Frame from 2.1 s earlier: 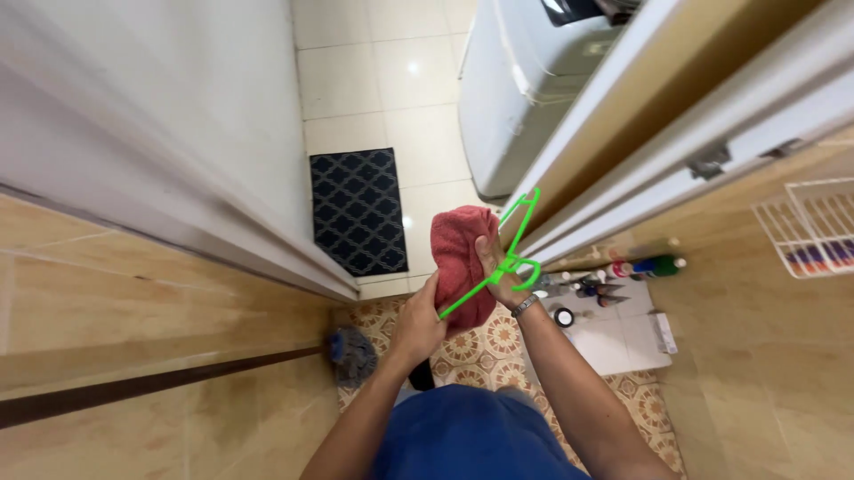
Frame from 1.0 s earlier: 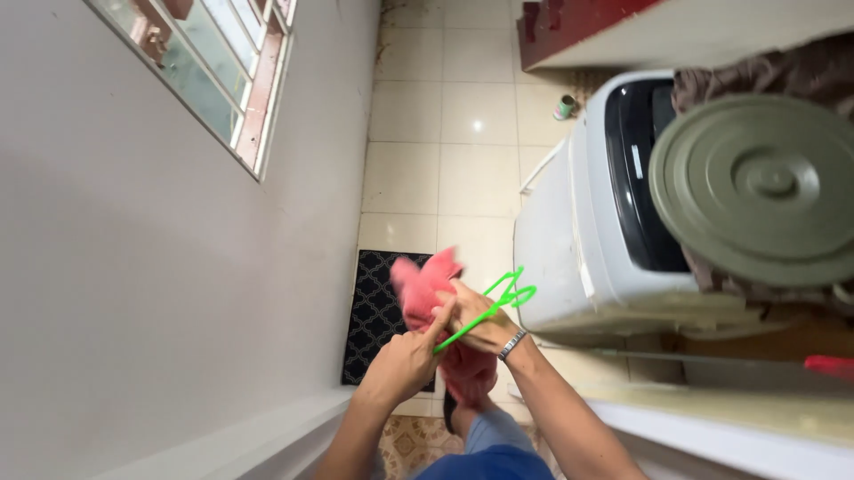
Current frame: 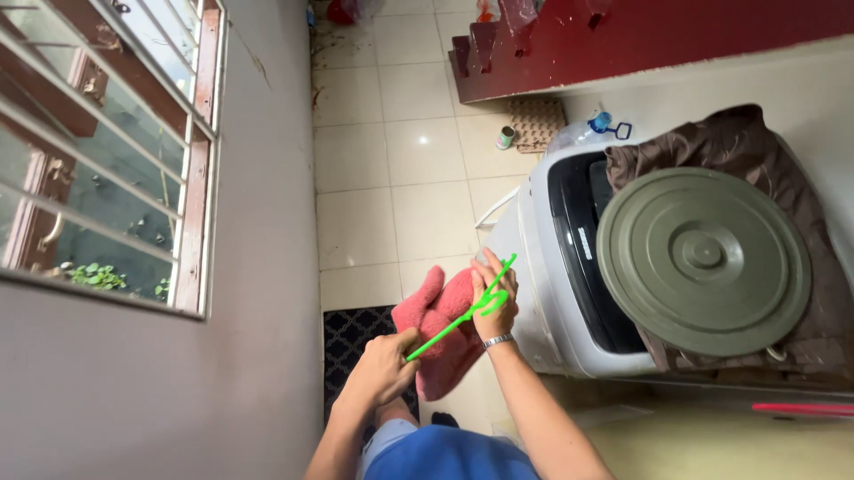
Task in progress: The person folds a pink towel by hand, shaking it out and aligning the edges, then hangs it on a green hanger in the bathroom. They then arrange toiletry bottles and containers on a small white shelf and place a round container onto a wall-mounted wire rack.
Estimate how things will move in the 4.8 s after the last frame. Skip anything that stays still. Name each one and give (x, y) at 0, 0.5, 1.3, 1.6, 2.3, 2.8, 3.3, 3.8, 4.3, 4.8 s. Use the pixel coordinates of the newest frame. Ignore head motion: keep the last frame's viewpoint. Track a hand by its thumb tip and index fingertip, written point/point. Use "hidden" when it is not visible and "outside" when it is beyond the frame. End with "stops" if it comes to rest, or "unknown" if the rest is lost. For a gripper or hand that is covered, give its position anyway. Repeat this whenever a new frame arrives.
pink towel: (440, 331) (371, 234) (352, 171) (358, 134) (371, 98) (400, 79) (410, 115) (376, 135) (355, 228) (373, 119)
green plastic hanger: (480, 304) (415, 227) (394, 140) (395, 87) (369, 56) (415, 15) (429, 42) (413, 46) (359, 150) (410, 62)
left hand: (413, 360)/(409, 350) (338, 250)/(329, 229) (318, 127)/(297, 124) (305, 89)/(307, 93) (300, 86)/(290, 77) (357, 71)/(362, 64) (363, 129)/(368, 133) (334, 175)/(324, 183) (323, 223)/(315, 227) (309, 122)/(307, 80)
right hand: (475, 273)/(477, 260) (419, 228)/(414, 220) (391, 144)/(399, 158) (396, 119)/(399, 97) (388, 43)/(390, 47) (433, 11)/(441, 21) (442, 40)/(453, 58) (425, 50)/(429, 68) (374, 148)/(388, 157) (417, 79)/(441, 89)

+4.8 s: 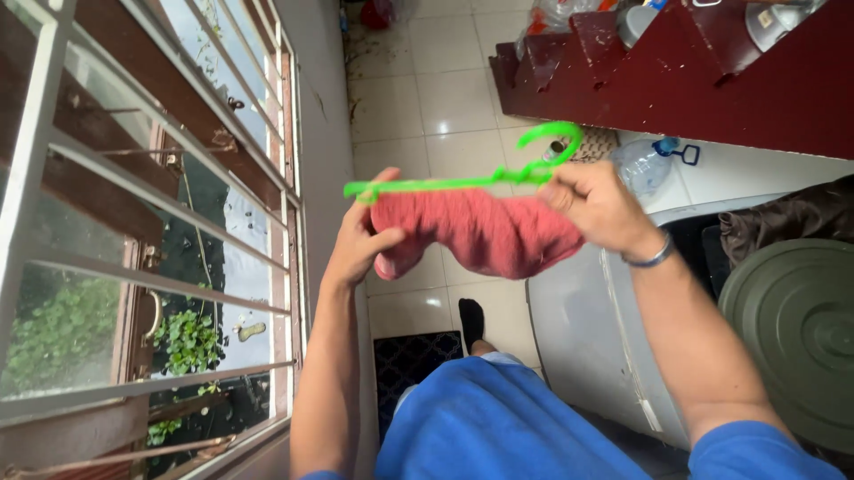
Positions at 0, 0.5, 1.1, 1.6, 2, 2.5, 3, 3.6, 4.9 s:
pink towel: (474, 233) (454, 184) (486, 115) (530, 142) (563, 87) (540, 56) (502, 16) (527, 112) outside
green plastic hanger: (520, 176) (544, 109) (517, 55) (530, 53) (585, 22) outside outside (548, 132) outside
left hand: (400, 235)/(391, 180) (405, 122)/(397, 113) (506, 151)/(520, 109) (542, 98)/(531, 101) (557, 81)/(527, 60) (537, 31)/(512, 15) (513, 14)/(509, 3) (502, 106)/(525, 67) (558, 404)/(587, 420)
right hand: (533, 200)/(555, 204) (539, 175)/(548, 129) (542, 73)/(545, 80) (558, 65)/(558, 74) (605, 43)/(607, 55) (599, 65)/(618, 33) outside/(543, 13) (536, 135)/(548, 136) outside

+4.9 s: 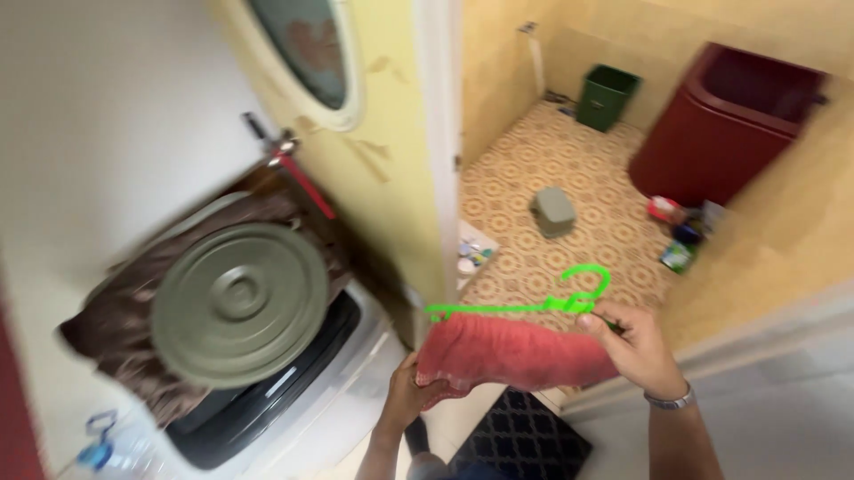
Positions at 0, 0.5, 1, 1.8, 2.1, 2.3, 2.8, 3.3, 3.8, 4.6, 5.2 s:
pink towel: (514, 353) (555, 316) (599, 205) (642, 234) (651, 208) (652, 203) (615, 153) (574, 121) (521, 141) (430, 185) (429, 186)
green plastic hanger: (567, 305) (628, 241) (640, 151) (696, 180) (696, 173) (681, 158) (644, 101) (597, 77) (516, 83) (420, 141) (417, 145)
left hand: (446, 384)/(439, 356) (475, 310)/(475, 284) (452, 308)/(456, 299) (508, 258)/(507, 252) (504, 244)/(501, 237) (504, 207)/(503, 205) (540, 135)/(535, 134) (580, 102)/(575, 105) (529, 111)/(524, 118) (439, 167)/(437, 176) (439, 172)/(437, 178)
right hand: (588, 322)/(586, 328) (637, 271)/(639, 290) (638, 177)/(632, 186) (676, 170)/(672, 174) (669, 176)/(672, 176) (663, 167)/(662, 167) (647, 116)/(642, 114) (596, 90)/(594, 90) (555, 74)/(542, 71) (520, 101)/(507, 96) (511, 120)/(496, 116)

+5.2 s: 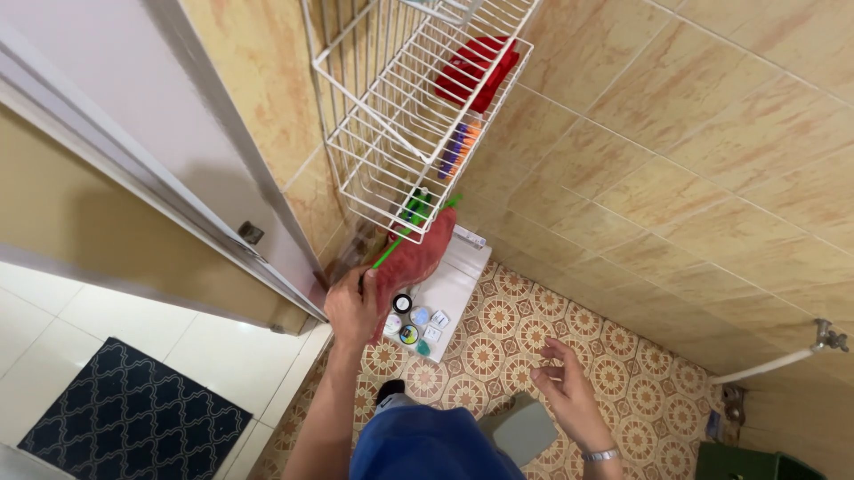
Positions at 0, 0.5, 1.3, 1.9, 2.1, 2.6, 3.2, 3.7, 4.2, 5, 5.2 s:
pink towel: (407, 260) (387, 265) (390, 254) stops
green plastic hanger: (414, 220) (396, 227) (394, 219) stops
left hand: (372, 269)/(370, 268) (362, 279)/(360, 274) (457, 379)/(444, 354) (503, 317)/(495, 294) (529, 222)/(520, 199) (523, 195)/(522, 192) (426, 235)/(421, 226) (540, 199)/(536, 194) (544, 285)/(533, 281) outside outside
right hand: (533, 371)/(546, 341) (543, 393)/(552, 362) (623, 445)/(623, 412) (655, 411)/(657, 386) (672, 379)/(677, 357) (638, 286)/(634, 269) (544, 198)/(531, 181) (561, 202)/(544, 190) (565, 212)/(547, 204) (622, 323)/(598, 319) (655, 360)/(630, 359)

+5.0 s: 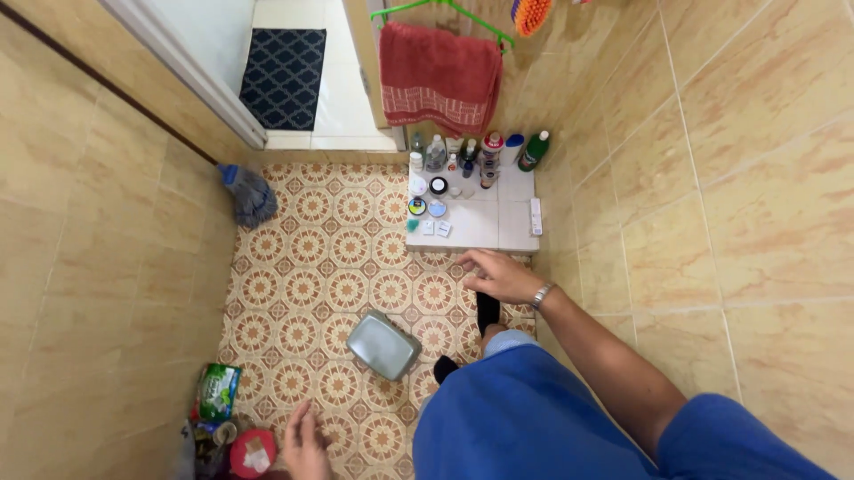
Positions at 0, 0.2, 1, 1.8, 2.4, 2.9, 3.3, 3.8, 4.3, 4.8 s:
white Sensodyne toothpaste box: (535, 216) (535, 216) (535, 216) (535, 216) (514, 249) (492, 283) (425, 235) (357, 294) (350, 154) (311, 62)
left hand: (309, 406)/(306, 394) (310, 438)/(305, 423) (363, 354)/(363, 343) (504, 268)/(500, 266) (506, 274)/(505, 273) (466, 334)/(462, 335) (405, 298)/(400, 298) (323, 298)/(330, 288) (328, 185)/(337, 189) (279, 126)/(298, 112)
right hand: (466, 282)/(460, 263) (436, 313)/(427, 290) (535, 302)/(533, 286) (540, 257)/(538, 243) unknown

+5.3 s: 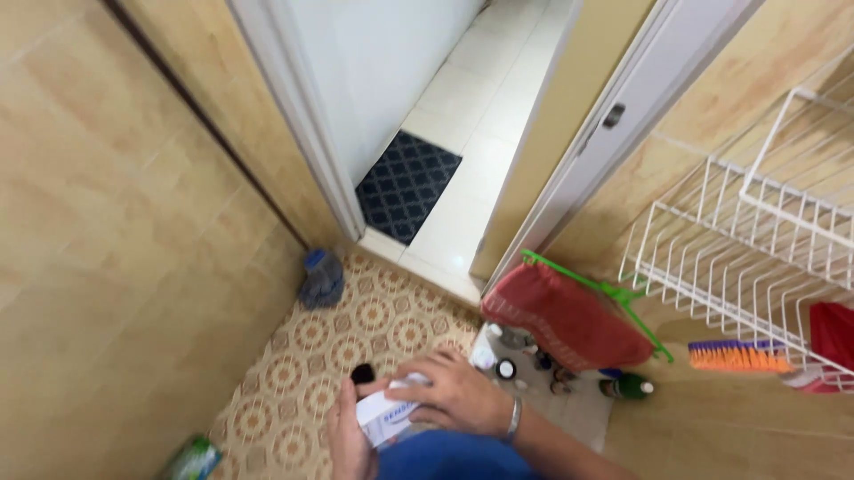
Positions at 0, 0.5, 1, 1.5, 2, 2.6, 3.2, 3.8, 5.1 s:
white Sensodyne toothpaste box: (394, 413) (345, 284) (314, 268) (301, 238) (437, 218) (705, 260) (666, 213) (676, 201) (674, 207)
left hand: (347, 382)/(385, 380) (313, 243)/(322, 274) (306, 237)/(308, 264) (283, 230)/(294, 245) (306, 200)/(312, 219) (361, 183)/(365, 204) (451, 170)/(452, 192) (492, 180)/(486, 202) (288, 202)/(293, 218)
right hand: (416, 424)/(394, 396) (358, 299)/(358, 275) (314, 283)/(322, 262) (323, 264)/(327, 244) (457, 250)/(481, 230) (703, 310)/(732, 265) (689, 246)/(699, 220) (696, 240)/(705, 212) (509, 338)/(517, 332)

